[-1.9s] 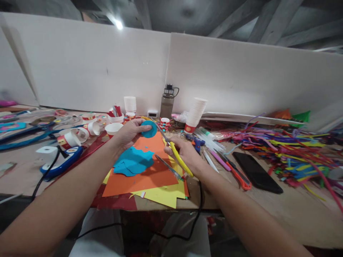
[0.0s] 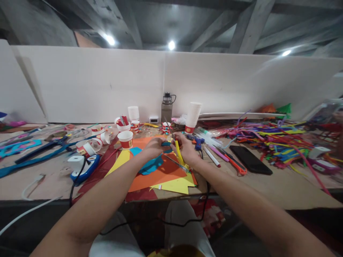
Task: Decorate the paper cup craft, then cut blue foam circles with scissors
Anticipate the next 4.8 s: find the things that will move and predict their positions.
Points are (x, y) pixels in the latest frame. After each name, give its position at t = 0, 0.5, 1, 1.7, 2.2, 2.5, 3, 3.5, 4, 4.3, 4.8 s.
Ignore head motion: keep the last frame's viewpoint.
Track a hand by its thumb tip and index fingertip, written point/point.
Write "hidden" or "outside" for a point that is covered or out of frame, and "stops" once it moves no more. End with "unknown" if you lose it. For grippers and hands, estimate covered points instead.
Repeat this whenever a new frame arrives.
yellow-handled scissors: (177, 146) (180, 132) (172, 138) (169, 141) (168, 140) (169, 140) (170, 138) stops
large blue circle: (167, 146) (165, 137) (151, 126) (144, 123) (145, 123) (149, 125) (156, 129) stops
left hand: (172, 148)/(166, 149) (170, 138)/(167, 137) (155, 124)/(151, 126) (147, 119)/(144, 123) (147, 119)/(145, 123) (153, 122)/(149, 124) (159, 126)/(155, 128) stops
right hand: (171, 147)/(171, 136) (169, 134)/(173, 129) (165, 141)/(164, 137) (162, 144)/(162, 142) (162, 145)/(161, 141) (163, 144)/(163, 141) (163, 141)/(162, 138) (164, 142)/(166, 143) (165, 142)/(164, 140) (165, 141)/(165, 142) (165, 141)/(168, 144)

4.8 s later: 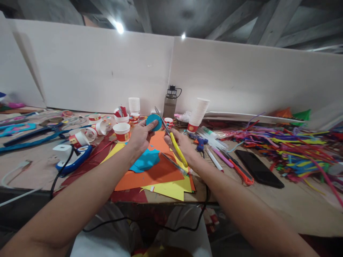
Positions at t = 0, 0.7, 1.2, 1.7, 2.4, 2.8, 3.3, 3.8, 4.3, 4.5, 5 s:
yellow-handled scissors: (171, 136) (172, 136) (173, 136) (174, 136) (174, 136) (175, 136) (174, 136) (175, 138) (177, 138) stops
large blue circle: (154, 122) (153, 121) (153, 122) (152, 123) (155, 125) (155, 126) (155, 126) (155, 127) (151, 131) (149, 134) (150, 137)
left hand: (159, 120)/(155, 121) (159, 120)/(155, 120) (159, 121)/(156, 120) (159, 123)/(157, 122) (161, 126)/(161, 122) (161, 126)/(161, 123) (161, 126)/(161, 124) (161, 127)/(160, 126) (156, 133)/(153, 132) (154, 137)/(151, 134) (152, 135)/(152, 136)
right hand: (163, 138)/(167, 141) (164, 138)/(171, 141) (165, 139)/(172, 142) (165, 140)/(172, 143) (167, 139)/(170, 142) (167, 139)/(170, 142) (167, 140)/(171, 142) (167, 140)/(173, 144) (168, 138)/(172, 143) (169, 137)/(172, 142) (170, 136)/(174, 141)

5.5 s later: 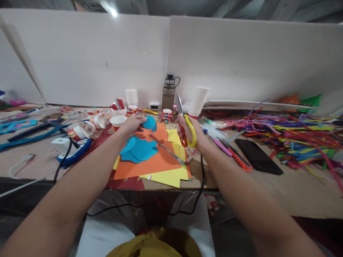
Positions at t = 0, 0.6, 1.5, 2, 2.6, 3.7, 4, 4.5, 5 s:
yellow-handled scissors: (185, 121) (177, 134) (179, 144) stops
large blue circle: (148, 123) (141, 113) (145, 116) (150, 117) (162, 128) (165, 125) stops
small yellow paper piece: (173, 136) (173, 136) (173, 136) (164, 125) (168, 129) (170, 123) stops
left hand: (151, 119)/(148, 122) (141, 109)/(138, 112) (145, 112)/(144, 111) (149, 113)/(148, 114) (162, 125)/(160, 124) (165, 123)/(162, 126) stops
right hand: (177, 115)/(178, 123) (171, 135)/(174, 133) (147, 157)/(150, 149) (170, 119)/(167, 124) (171, 117)/(168, 126) (166, 124)/(166, 124) stops

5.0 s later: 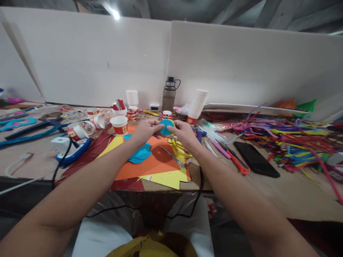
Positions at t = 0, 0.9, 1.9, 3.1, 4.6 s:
yellow-handled scissors: (179, 146) (179, 146) (183, 121) (179, 125) (172, 126)
large blue circle: (166, 128) (164, 130) (150, 113) (163, 127) (156, 112)
small yellow paper piece: (170, 126) (168, 131) (156, 107) (167, 121) (155, 103)
left hand: (167, 125)/(163, 129) (164, 129)/(160, 129) (150, 111)/(147, 113) (167, 126)/(165, 125) (160, 108)/(155, 112)
right hand: (167, 127)/(167, 128) (167, 124)/(167, 129) (177, 126)/(177, 119) (165, 126)/(171, 120) (164, 125)/(164, 129)

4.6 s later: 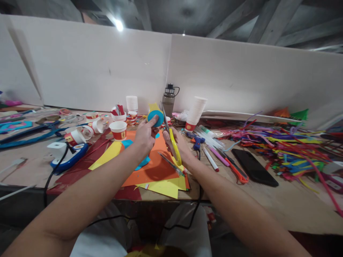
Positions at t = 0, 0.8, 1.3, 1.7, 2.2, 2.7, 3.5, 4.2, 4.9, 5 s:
large blue circle: (155, 119) (155, 119) (157, 121) (156, 121) (157, 121) (156, 121) (157, 122) (156, 124) (153, 126) (153, 126)
small yellow paper piece: (154, 109) (154, 109) (156, 111) (156, 110) (157, 111) (157, 110) (160, 111) (161, 115) (159, 118) (159, 118)
left hand: (159, 115)/(154, 118) (158, 115)/(153, 118) (160, 117)/(155, 120) (160, 117)/(156, 119) (161, 118)/(157, 119) (162, 119)/(157, 118) (161, 120)/(160, 119) (162, 123)/(160, 123) (158, 125)/(158, 125) (158, 126)/(158, 125)
right hand: (163, 132)/(163, 136) (162, 135)/(166, 139) (163, 134)/(167, 137) (164, 135)/(169, 138) (165, 135)/(167, 136) (165, 135)/(169, 138) (165, 135)/(168, 137) (166, 137)/(171, 139) (165, 139)/(170, 142) (165, 140)/(170, 142)

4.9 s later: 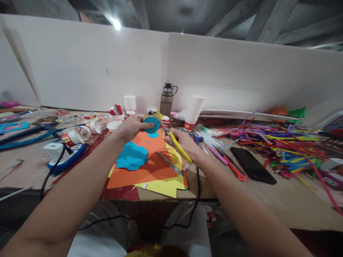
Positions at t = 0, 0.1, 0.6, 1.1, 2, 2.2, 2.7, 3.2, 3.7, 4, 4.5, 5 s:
yellow-handled scissors: (171, 135) (171, 135) (171, 136) (176, 137) (183, 130) (184, 129) (175, 133) (169, 137) (169, 137) (170, 135) stops
large blue circle: (151, 125) (151, 125) (150, 127) (144, 119) (167, 134) (169, 133) (150, 121) (141, 116) (142, 116) (150, 120) (156, 123) (156, 123)
small yellow paper piece: (156, 117) (156, 117) (155, 121) (148, 110) (169, 127) (171, 128) (159, 117) (149, 110) (151, 110) (159, 116) (165, 120) (165, 120)
left hand: (156, 125)/(156, 124) (156, 125)/(156, 124) (153, 128)/(153, 126) (149, 118)/(145, 119) (172, 135)/(170, 134) (172, 131)/(172, 132) (155, 117)/(151, 119) (144, 109)/(139, 113) (146, 111)/(142, 115) (154, 115)/(149, 118) (160, 119)/(156, 120) (160, 119)/(157, 120)
right hand: (163, 138)/(168, 141) (163, 139)/(168, 142) (163, 141)/(170, 144) (167, 139)/(168, 134) (171, 133)/(176, 127) (172, 131)/(177, 126) (166, 135)/(166, 131) (160, 142)/(164, 143) (161, 141)/(165, 142) (162, 138)/(163, 138) (165, 135)/(167, 138) (164, 137)/(168, 139)

